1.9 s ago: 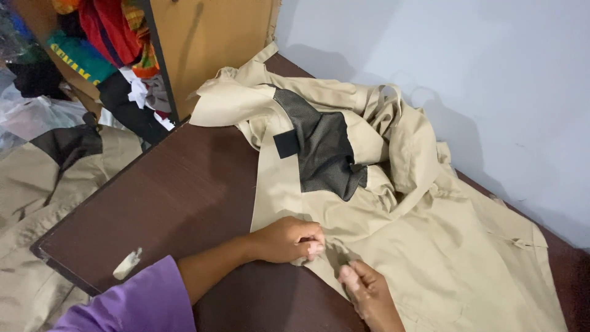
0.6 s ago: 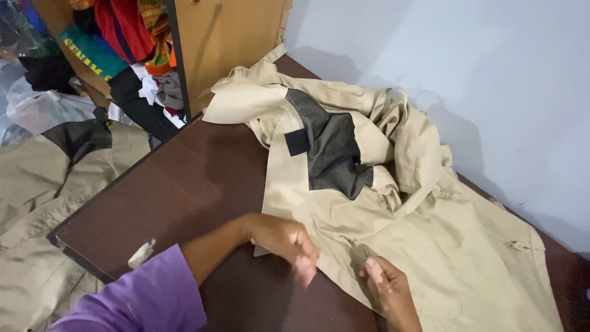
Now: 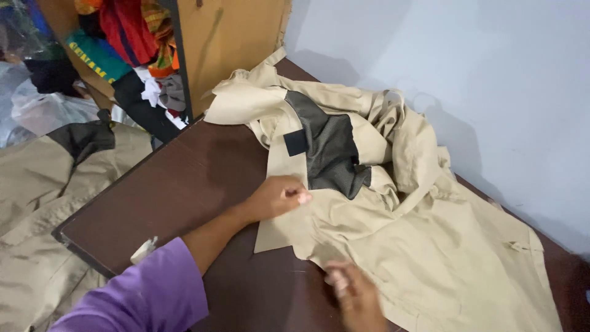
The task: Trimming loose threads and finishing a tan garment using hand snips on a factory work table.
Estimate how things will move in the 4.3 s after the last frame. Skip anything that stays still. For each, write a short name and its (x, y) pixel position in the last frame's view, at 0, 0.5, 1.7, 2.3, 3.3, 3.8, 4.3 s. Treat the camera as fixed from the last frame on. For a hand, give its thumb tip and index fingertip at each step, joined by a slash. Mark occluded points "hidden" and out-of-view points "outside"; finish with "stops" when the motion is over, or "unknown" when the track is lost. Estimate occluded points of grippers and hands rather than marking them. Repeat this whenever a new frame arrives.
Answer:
tan shirt with dark mesh lining: (385, 208) (387, 208) (386, 214) (387, 213) (382, 212) (384, 211) (374, 212)
black thread snips: hidden hidden (386, 277) (377, 277) (337, 269) (425, 274) (419, 288)
left hand: (310, 198)/(303, 204) (307, 200)/(301, 205) (344, 249)/(344, 252) (343, 256)/(342, 257) (336, 256)/(344, 253) (333, 315)/(332, 316) (298, 250)/(295, 243)
right hand: (335, 276)/(327, 270) (343, 289)/(329, 297) (392, 277)/(373, 296) (374, 283)/(369, 294) (334, 275)/(338, 272) (420, 274)/(410, 289) (408, 287)/(410, 297)

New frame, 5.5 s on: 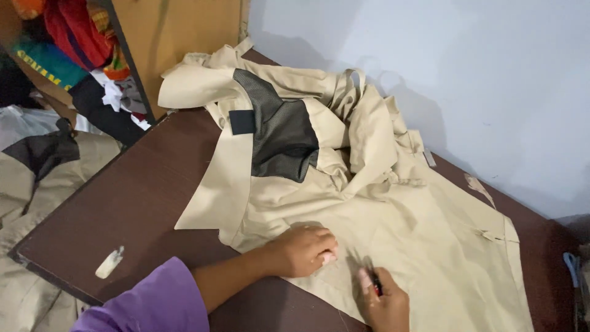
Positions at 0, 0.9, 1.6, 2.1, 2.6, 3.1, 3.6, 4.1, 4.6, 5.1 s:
tan shirt with dark mesh lining: (339, 194) (336, 194) (339, 195) (341, 199) (341, 199) (339, 191) (317, 181) (311, 178) stops
black thread snips: (373, 279) (351, 267) (401, 266) (408, 270) (417, 265) (433, 274) (447, 282) (457, 263) (405, 249) (401, 247)
left hand: (331, 256)/(331, 257) (329, 268)/(330, 269) (356, 269)/(359, 271) outside/(357, 324) outside (302, 239)/(312, 209) (261, 213)/(265, 200) (342, 271)/(344, 221) (344, 273)/(351, 238) (353, 261)/(350, 262)
right hand: (362, 275)/(366, 277) (350, 273)/(352, 276) (390, 260)/(393, 272) (399, 263)/(395, 280) (416, 265)/(404, 279) (514, 306)/(487, 309) (439, 271)/(433, 284) (450, 265)/(460, 266) (396, 244)/(382, 247) (392, 245)/(376, 249)

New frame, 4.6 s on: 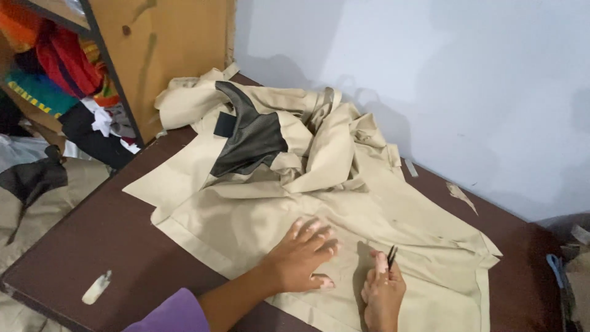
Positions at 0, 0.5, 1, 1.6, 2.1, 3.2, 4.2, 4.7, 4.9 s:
tan shirt with dark mesh lining: (295, 192) (297, 194) (296, 195) (296, 195) (296, 195) (296, 195) (296, 199) (302, 193) (304, 181)
black thread snips: (391, 257) (386, 256) (383, 256) (358, 282) (356, 284) (367, 275) (369, 274) (400, 274) (399, 275)
left hand: (332, 284)/(338, 249) (341, 272)/(338, 273) (342, 276)/(347, 266) (338, 262)/(333, 267) (343, 263)/(332, 267) (340, 261)/(337, 264) (338, 282)/(342, 295) (327, 251)/(331, 225) (310, 221)/(312, 197)
right hand: (382, 253)/(369, 257) (377, 254)/(362, 259) (377, 255)/(357, 262) (351, 285)/(359, 297) (347, 283)/(361, 298) (360, 277)/(365, 292) (361, 274)/(364, 282) (389, 271)/(390, 279) (390, 274)/(400, 275)

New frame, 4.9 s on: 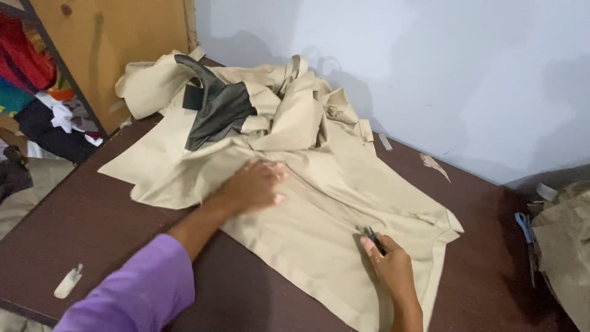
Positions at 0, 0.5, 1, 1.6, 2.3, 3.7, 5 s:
black thread snips: (374, 241) (364, 240) (348, 246) (344, 240) (339, 239) (332, 277) (331, 271)
left hand: (284, 198)/(286, 176) (284, 248)/(296, 223) (271, 179)/(275, 153) (299, 214)/(305, 189) (312, 281)/(307, 274) (306, 265)/(302, 263) (270, 271)/(261, 288)
right hand: (364, 240)/(375, 242) (354, 241)/(366, 237) (335, 250)/(342, 234) (336, 245)/(341, 232) (333, 243)/(338, 229) (321, 284)/(343, 289) (319, 278)/(334, 284)

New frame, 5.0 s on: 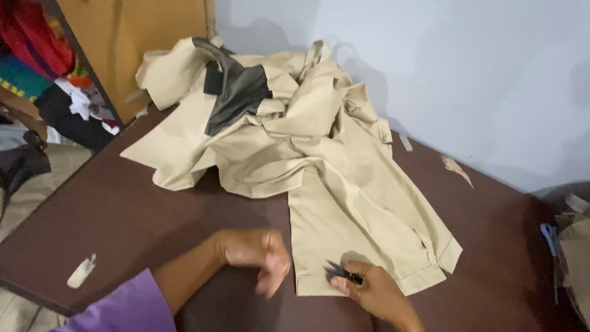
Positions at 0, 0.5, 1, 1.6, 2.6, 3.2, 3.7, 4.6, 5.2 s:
black thread snips: (345, 273) (366, 253) (517, 298) (465, 279) (352, 254) (368, 253) (350, 260) (344, 260) (344, 262)
left hand: (284, 271)/(273, 287) (307, 279)/(308, 266) (309, 272)/(298, 265) (304, 255)/(298, 252) (322, 271)/(323, 254) (320, 260)/(324, 251) (320, 256)/(307, 257) (318, 258)/(309, 258) (319, 254)/(316, 256)
right hand: (332, 279)/(347, 286) (352, 255)/(356, 259) (501, 288)/(484, 280) (457, 264)/(459, 276) (334, 257)/(339, 279) (345, 258)/(342, 257) (333, 261)/(335, 260) (331, 260)/(335, 265) (336, 266)/(337, 253)

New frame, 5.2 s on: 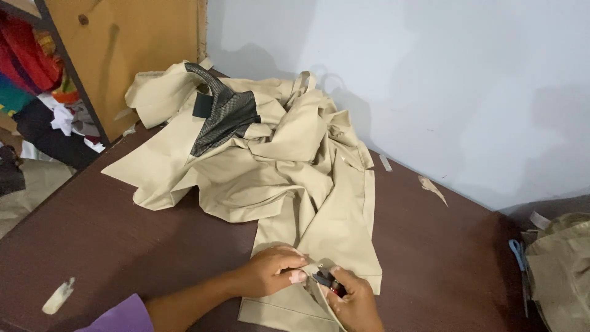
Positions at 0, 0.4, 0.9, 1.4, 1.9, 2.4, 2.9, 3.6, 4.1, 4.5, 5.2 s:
black thread snips: (329, 282) (328, 280) (327, 280) (323, 280) (324, 281) (334, 274) (346, 275) (323, 290) (320, 291) (326, 289) (343, 285)
left hand: (305, 276)/(302, 278) (305, 275)/(294, 278) (302, 272)/(294, 277) (301, 273)/(301, 274) (302, 270)/(289, 275) (304, 273)/(292, 276) (302, 276)/(303, 275) (299, 279)/(311, 270) (299, 283)/(312, 275) (298, 272)/(302, 262) (302, 271)/(310, 260)
right hand: (322, 287)/(322, 274) (322, 289)/(324, 272) (323, 288)/(320, 274) (314, 283)/(317, 283) (320, 287)/(319, 269) (319, 277)/(318, 267) (330, 270)/(327, 278) (307, 294)/(302, 279) (303, 295)/(298, 285) (312, 293)/(307, 276) (324, 280)/(331, 286)

